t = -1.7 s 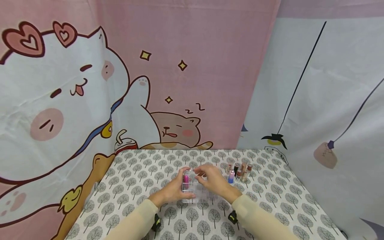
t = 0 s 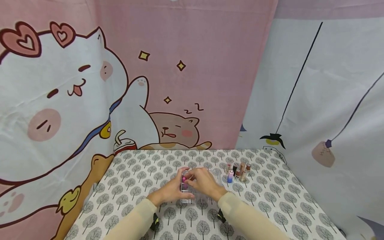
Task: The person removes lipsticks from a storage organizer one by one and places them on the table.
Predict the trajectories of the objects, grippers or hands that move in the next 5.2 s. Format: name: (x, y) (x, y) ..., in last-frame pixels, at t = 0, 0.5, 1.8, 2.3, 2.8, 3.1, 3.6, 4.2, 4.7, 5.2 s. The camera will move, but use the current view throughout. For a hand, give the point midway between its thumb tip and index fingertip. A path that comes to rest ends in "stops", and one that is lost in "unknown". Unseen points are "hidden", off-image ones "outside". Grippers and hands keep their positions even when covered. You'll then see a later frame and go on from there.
bright pink lipstick: (184, 180) (184, 179) (184, 179) (186, 178) (187, 177) (188, 176) (192, 177) (197, 176) (201, 175) (208, 173)
right hand: (189, 182) (188, 181) (189, 178) (190, 177) (192, 175) (192, 174) (196, 173) (201, 173) (205, 171) (214, 168)

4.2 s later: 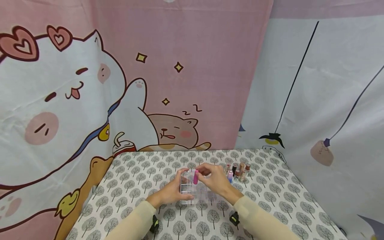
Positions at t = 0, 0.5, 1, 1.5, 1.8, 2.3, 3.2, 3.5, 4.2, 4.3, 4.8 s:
bright pink lipstick: (196, 177) (200, 176) (207, 173) (218, 170) (224, 169) (234, 167) (246, 163) (250, 163) (252, 169) (252, 170) (250, 174)
right hand: (200, 173) (204, 171) (213, 168) (224, 166) (230, 165) (241, 163) (255, 159) (257, 159) (259, 164) (259, 166) (256, 170)

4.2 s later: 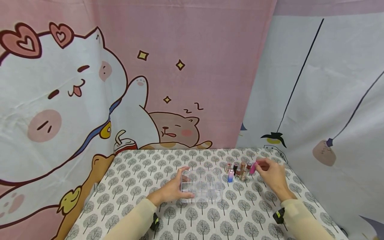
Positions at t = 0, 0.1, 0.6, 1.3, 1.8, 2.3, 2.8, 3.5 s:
right hand: (260, 164) (260, 165) (257, 170) (256, 171) (257, 171) (259, 168) (258, 166) (249, 173)

